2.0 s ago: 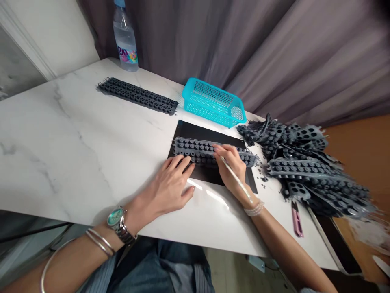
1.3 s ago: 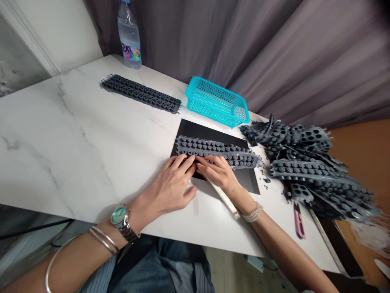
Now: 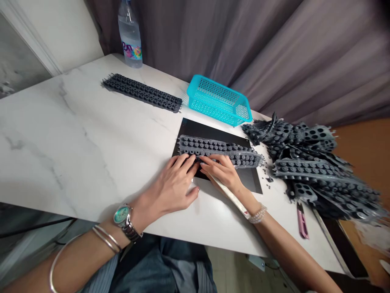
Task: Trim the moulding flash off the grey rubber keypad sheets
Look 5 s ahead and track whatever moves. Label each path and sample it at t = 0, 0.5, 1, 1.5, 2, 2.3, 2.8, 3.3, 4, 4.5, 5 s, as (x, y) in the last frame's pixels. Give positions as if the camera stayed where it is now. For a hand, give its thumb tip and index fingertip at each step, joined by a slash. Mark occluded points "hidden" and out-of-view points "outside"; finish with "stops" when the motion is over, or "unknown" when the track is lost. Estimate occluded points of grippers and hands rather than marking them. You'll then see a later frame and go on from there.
white craft knife: (227, 191) (224, 193) (219, 193) (233, 182) (224, 192) (223, 192) (223, 191) (222, 192) (218, 192) (251, 169) (243, 180)
left hand: (198, 186)/(198, 165) (199, 187)/(198, 167) (199, 188)/(198, 168) (199, 188)/(199, 163) (199, 187)/(199, 164) (199, 188)/(198, 165) (199, 188)/(197, 168) (199, 188)/(197, 168) (199, 188)/(197, 168) (198, 190)/(200, 165) (190, 172)/(195, 163)
right hand: (205, 170)/(201, 168) (203, 172)/(198, 168) (204, 172)/(196, 169) (213, 164)/(209, 160) (205, 173)/(200, 169) (205, 172)/(199, 168) (205, 172)/(199, 168) (205, 173)/(198, 169) (203, 171)/(198, 167) (231, 151)/(226, 145) (220, 160)/(217, 157)

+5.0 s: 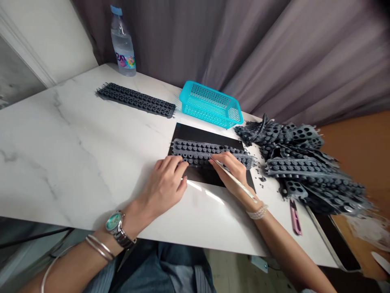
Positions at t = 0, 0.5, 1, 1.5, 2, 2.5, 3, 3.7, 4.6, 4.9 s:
grey rubber keypad sheet: (211, 155) (212, 156) (222, 150) (224, 159) (227, 169) (226, 158) (219, 156) stops
white craft knife: (235, 180) (269, 166) (282, 159) (285, 158) (277, 169) (261, 141) (271, 220) (261, 216) (285, 201) (262, 205)
left hand: (184, 175)/(189, 166) (192, 144)/(190, 140) (220, 140)/(217, 139) unknown
right hand: (213, 162)/(209, 160) (242, 157)/(242, 164) (263, 141)/(262, 147) (266, 141)/(262, 147) (252, 153)/(248, 151) (242, 132)/(237, 134) (245, 191)/(241, 183) (243, 192)/(236, 184) (260, 178)/(256, 173) (240, 183)/(236, 177)

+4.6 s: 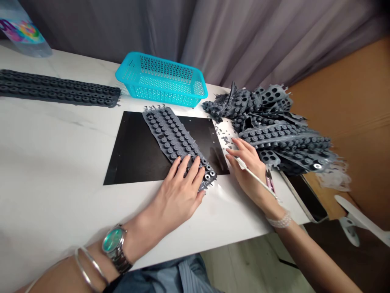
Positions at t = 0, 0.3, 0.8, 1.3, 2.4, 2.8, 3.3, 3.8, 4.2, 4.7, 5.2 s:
white craft knife: (256, 177) (233, 188) (233, 190) (227, 188) (231, 192) (248, 158) (231, 177) (222, 182) (256, 142) (229, 177) (228, 176)
right hand: (230, 158)/(226, 153) (209, 169)/(204, 163) (209, 170)/(203, 164) (212, 162)/(204, 159) (207, 172)/(197, 166) (218, 148)/(211, 144) (206, 162)/(199, 158) (207, 164)/(195, 159) (227, 136)/(221, 134) (207, 163)/(199, 158) (207, 162)/(198, 156)

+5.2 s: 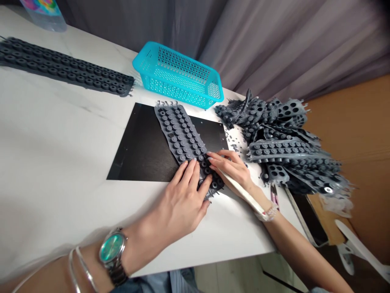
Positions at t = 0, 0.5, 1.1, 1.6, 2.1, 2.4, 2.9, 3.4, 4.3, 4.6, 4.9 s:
white craft knife: (238, 187) (238, 187) (257, 158) (239, 193) (235, 190) (233, 193) (233, 194) (236, 190) (248, 173) (234, 202) (232, 203)
left hand: (211, 199)/(210, 175) (210, 200)/(211, 175) (210, 200)/(211, 174) (210, 199)/(210, 175) (210, 199)/(210, 175) (211, 199)/(210, 174) (210, 199)/(210, 174) (210, 200)/(210, 175) (208, 198)/(209, 176) (209, 197)/(202, 168) (209, 197)/(203, 168)
right hand: (215, 168)/(209, 161) (215, 169)/(208, 162) (228, 148)/(221, 146) (216, 171)/(211, 164) (215, 169)/(210, 166) (214, 170)/(208, 170) (215, 171)/(209, 169) (217, 163)/(214, 163) (223, 155)/(220, 145) (209, 177)/(202, 169) (209, 177)/(200, 169)

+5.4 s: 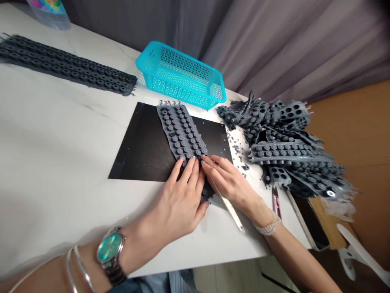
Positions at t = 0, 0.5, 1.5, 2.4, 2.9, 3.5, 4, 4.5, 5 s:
white craft knife: (225, 201) (244, 188) (232, 199) (258, 168) (234, 184) (244, 168) (261, 154) (286, 160) (283, 168)
right hand: (208, 175)/(198, 167) (222, 166)/(218, 158) (211, 176)/(205, 170) (235, 150)/(231, 148) (211, 164)/(205, 158) (217, 152)/(211, 149) (240, 140)/(231, 135) (273, 140)/(247, 136) (256, 140)/(250, 128)

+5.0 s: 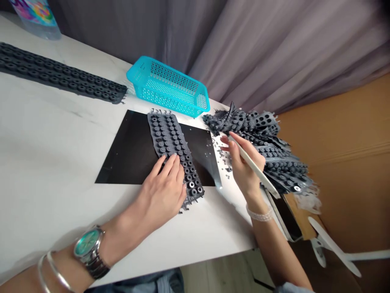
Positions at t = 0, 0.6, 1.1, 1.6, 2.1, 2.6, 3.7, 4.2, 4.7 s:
white craft knife: (254, 167) (213, 193) (210, 196) (205, 196) (231, 166) (213, 184) (215, 180) (207, 185) (201, 186)
right hand: (232, 143)/(228, 134) (192, 175)/(183, 166) (192, 176)/(183, 167) (191, 174)/(180, 166) (210, 151)/(207, 148) (192, 165)/(185, 158) (194, 161)/(189, 155) (187, 167)/(180, 160) (187, 167)/(178, 159)

